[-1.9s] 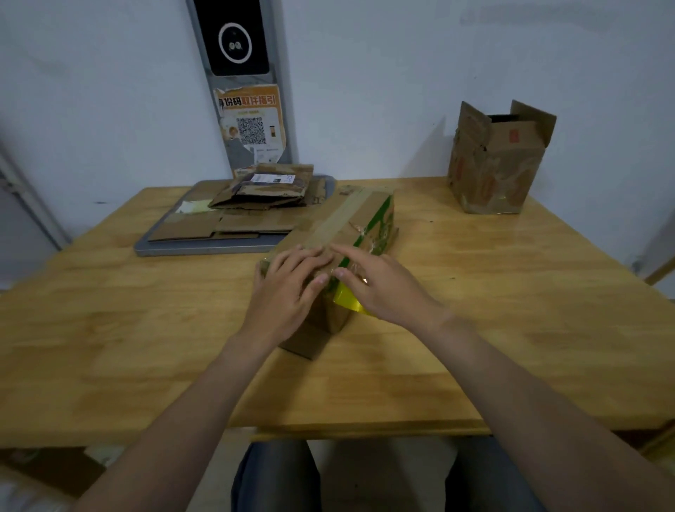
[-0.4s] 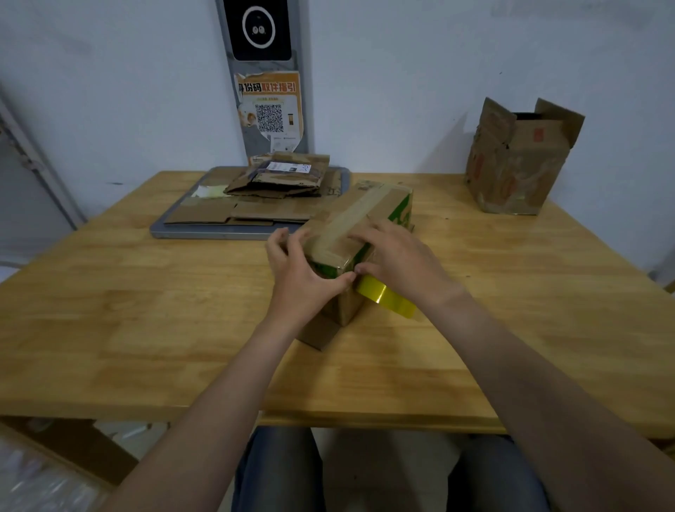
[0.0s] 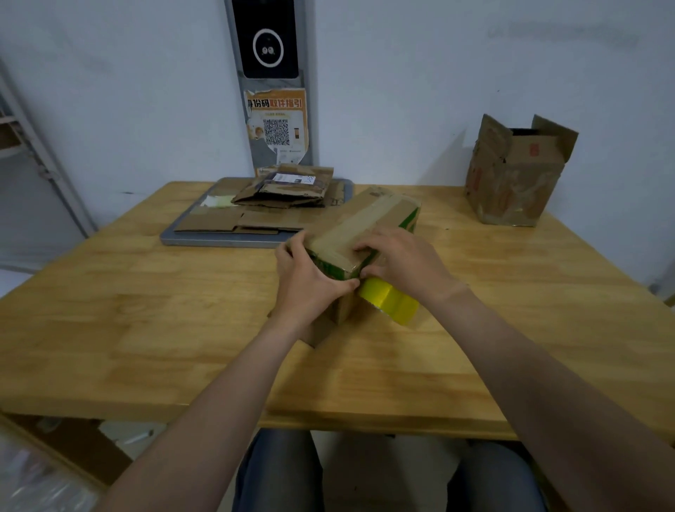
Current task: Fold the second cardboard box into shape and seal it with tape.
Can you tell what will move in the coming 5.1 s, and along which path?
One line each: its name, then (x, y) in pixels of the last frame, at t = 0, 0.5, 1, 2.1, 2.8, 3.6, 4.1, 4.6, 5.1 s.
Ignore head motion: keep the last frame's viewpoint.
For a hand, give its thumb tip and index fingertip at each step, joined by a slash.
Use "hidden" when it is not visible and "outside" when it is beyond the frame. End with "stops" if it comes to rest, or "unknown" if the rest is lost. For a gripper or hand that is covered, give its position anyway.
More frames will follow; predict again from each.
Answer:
cardboard box with green tree print: (356, 243) (358, 163) (402, 180) (357, 240) (354, 240) (360, 230) stops
yellow tape roll: (388, 301) (365, 249) (344, 195) (323, 213) (298, 233) (313, 233) (312, 235) (311, 236) (316, 240)
small white box cutter: hidden (423, 293) (423, 293) (423, 293) (423, 293) (421, 289) (432, 282) (457, 234) (408, 164)
left hand: (361, 283)/(309, 232) (377, 200)/(361, 96) (377, 134)/(361, 59) (362, 186)/(344, 166) (339, 198)/(330, 206) (340, 180)/(345, 201) (340, 182)/(346, 202) (341, 186)/(345, 205) (344, 183)/(352, 204)
right hand: (361, 272)/(355, 245) (364, 205)/(405, 102) (371, 144)/(426, 34) (353, 136)/(342, 127) (348, 154)/(345, 138) (417, 291)/(419, 287) (431, 279)/(426, 275) (445, 229)/(438, 220) (396, 160)/(391, 171)

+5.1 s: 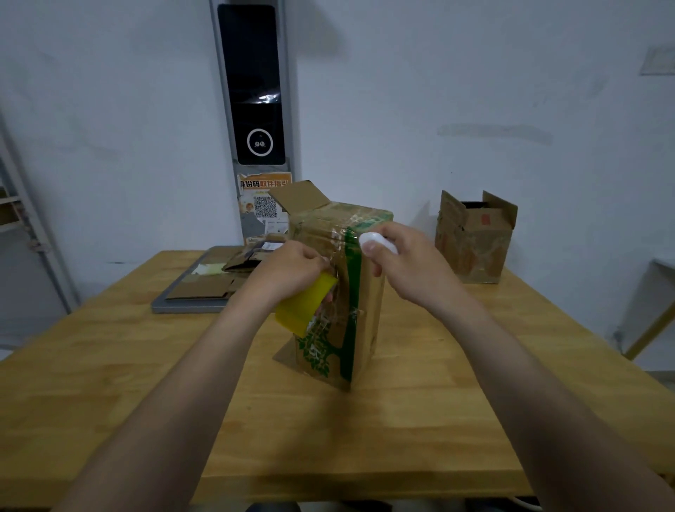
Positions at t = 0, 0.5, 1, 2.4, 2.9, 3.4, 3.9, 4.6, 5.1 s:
cardboard box with green tree print: (343, 293) (343, 293) (343, 293) (332, 296) (338, 292) (356, 290) (382, 269) (371, 286) (367, 293)
yellow tape roll: (306, 304) (300, 303) (296, 316) (282, 275) (285, 255) (303, 273) (333, 283) (336, 307) (332, 307)
small white box cutter: (377, 244) (330, 250) (362, 287) (402, 377) stops
left hand: (328, 255)/(335, 272) (317, 256)/(310, 279) (311, 269)/(323, 287) (291, 246)/(285, 241) (319, 236)/(300, 229) (322, 210)/(301, 229) (339, 232)/(331, 244) (368, 286)/(339, 278) (335, 278)/(331, 278)
right hand: (368, 240)/(365, 247) (327, 249)/(341, 258) (351, 289)/(346, 285) (318, 263)/(343, 222) (364, 204)/(347, 217) (370, 200)/(386, 221) (412, 270)/(422, 221) (379, 293)/(395, 273) (408, 290)/(389, 267)

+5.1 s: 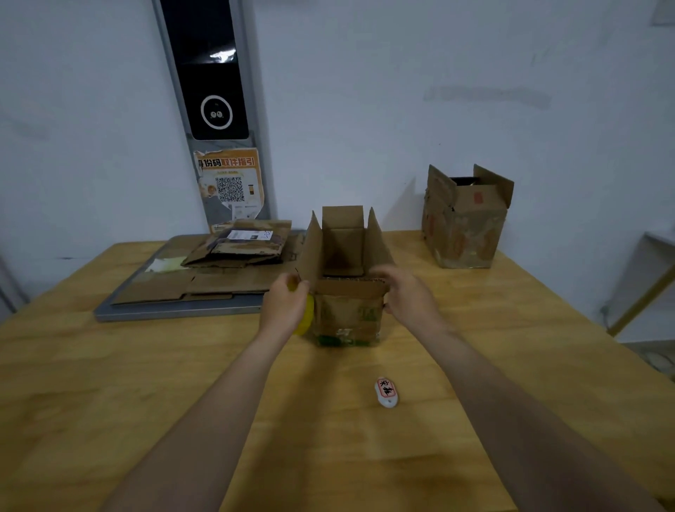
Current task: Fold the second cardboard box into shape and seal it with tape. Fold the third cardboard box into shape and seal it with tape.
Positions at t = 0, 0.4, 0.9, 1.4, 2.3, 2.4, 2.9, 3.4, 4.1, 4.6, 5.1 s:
cardboard box with green tree print: (346, 290) (351, 294) (353, 296) (407, 264) (408, 234) (408, 232) stops
yellow tape roll: (304, 311) (301, 327) (305, 332) (378, 283) (380, 233) (369, 235) (208, 244) (178, 263) (181, 270) (161, 234) (150, 317)
cardboard box with purple logo: (243, 243) (243, 243) (243, 243) (243, 243) (243, 243) (243, 243) (243, 243) (245, 242) (247, 239) (264, 237) (281, 336)
left hand: (305, 278)/(301, 276) (306, 296)/(309, 296) (330, 298)/(307, 290) (399, 258)/(381, 253) (395, 239)/(379, 225) (383, 243)/(370, 227) (243, 269)/(237, 245) (210, 278)/(206, 259) (216, 266)/(205, 260) (229, 233)/(196, 218) (203, 277)/(190, 292)
right hand: (392, 289)/(370, 262) (373, 281)/(381, 298) (369, 297)/(377, 298) (427, 262)/(436, 257) (424, 245)/(436, 230) (420, 251)/(430, 236) (329, 268)/(338, 248) (276, 266)/(266, 255) (257, 243)/(271, 240) (294, 213)/(298, 204) (334, 255)/(313, 254)

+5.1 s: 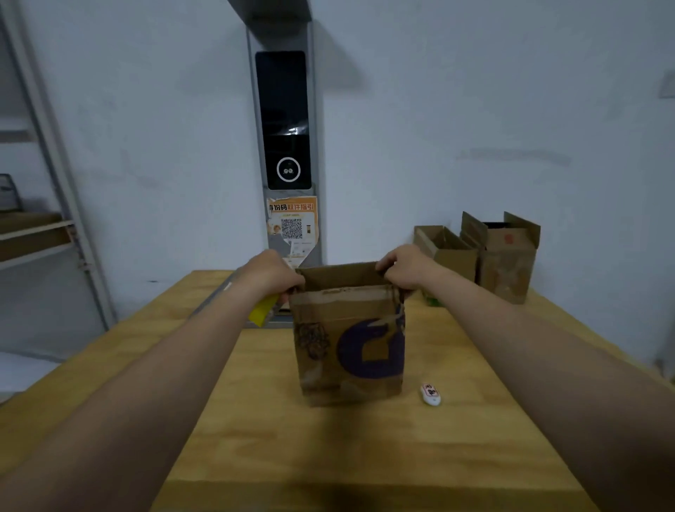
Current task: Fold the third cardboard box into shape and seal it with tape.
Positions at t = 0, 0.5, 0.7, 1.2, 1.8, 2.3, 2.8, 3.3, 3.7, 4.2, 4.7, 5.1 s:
yellow tape roll: (263, 307) (275, 328) (272, 345) (281, 353) (288, 354) (295, 364) (354, 300) (365, 306) (366, 304) (381, 310) (385, 310) (390, 308)
cardboard box with purple logo: (349, 333) (351, 344) (350, 343) (354, 349) (355, 356) (359, 369) stops
left hand: (299, 282)/(290, 293) (311, 279)/(298, 292) (304, 310)/(297, 320) (303, 288)/(295, 301) (314, 299)/(301, 312) (322, 319)/(308, 339) (350, 274)/(360, 269) (344, 288)/(351, 294) (341, 293)/(346, 295) (350, 304)/(343, 302) (332, 292)/(315, 290) (304, 294)/(287, 294)
right hand: (393, 271)/(376, 271) (373, 281)/(373, 285) (372, 283)/(368, 308) (376, 309)/(394, 275) (379, 313)/(370, 311) (375, 323)/(373, 317) (378, 328)/(378, 320) (360, 313)/(365, 309) (358, 285)/(363, 297) (373, 309)/(387, 293) (402, 312)/(393, 294) (406, 304)/(396, 291)

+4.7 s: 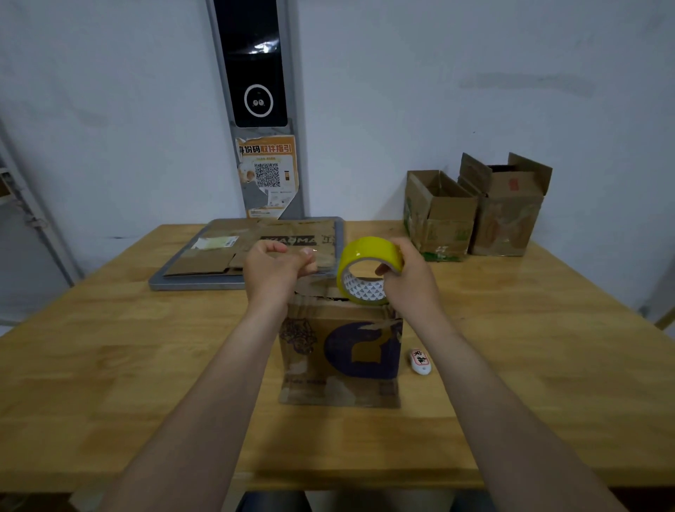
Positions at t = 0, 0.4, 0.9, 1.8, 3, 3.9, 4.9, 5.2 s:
yellow tape roll: (370, 271) (377, 269) (359, 273) (354, 274) (355, 272) (364, 264) (412, 274) (393, 275)
left hand: (306, 251)/(285, 248) (272, 253)/(250, 254) (263, 283)/(242, 286) (276, 304)/(275, 313) (324, 304)/(298, 274) (352, 316)/(311, 273) (406, 325)/(350, 273) (382, 323)/(333, 275)
right hand: (390, 273)/(380, 252) (396, 264)/(384, 248) (379, 264)/(377, 250) (376, 269)/(373, 248) (371, 267)/(371, 246) (385, 256)/(360, 228) (424, 276)/(421, 247) (408, 276)/(405, 248)

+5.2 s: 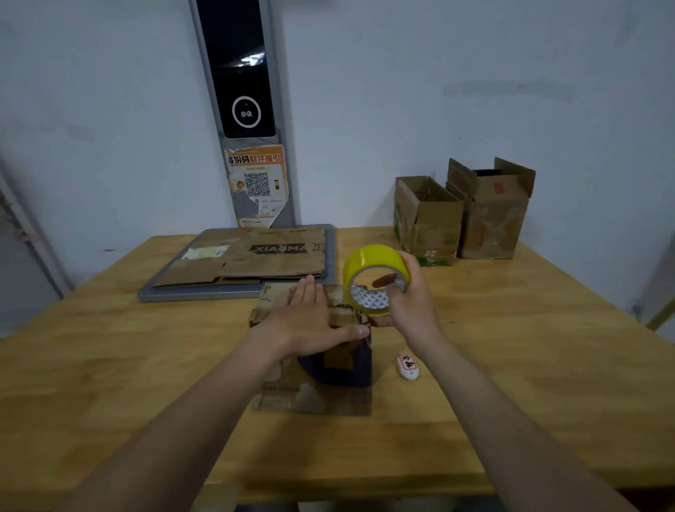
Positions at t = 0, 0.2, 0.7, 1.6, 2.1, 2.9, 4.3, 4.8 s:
yellow tape roll: (377, 280) (334, 283) (337, 283) (361, 323) (363, 378) (332, 388) (315, 386) (318, 390)
cardboard box with purple logo: (313, 348) (276, 354) (277, 355) (279, 352) (335, 329) (336, 317) stops
left hand: (365, 328)/(318, 282) (336, 319)/(281, 285) (337, 318)/(287, 283) (338, 329)/(328, 288) (325, 335)/(346, 314) (309, 318)/(334, 309) (331, 343)/(334, 355) (330, 345)/(333, 352)
right hand: (391, 281)/(388, 252) (357, 288)/(350, 260) (362, 279)/(345, 261) (370, 324)/(372, 307) (352, 367)/(350, 378) (331, 355)/(352, 349) (317, 335)/(319, 289) (316, 332)/(322, 283)

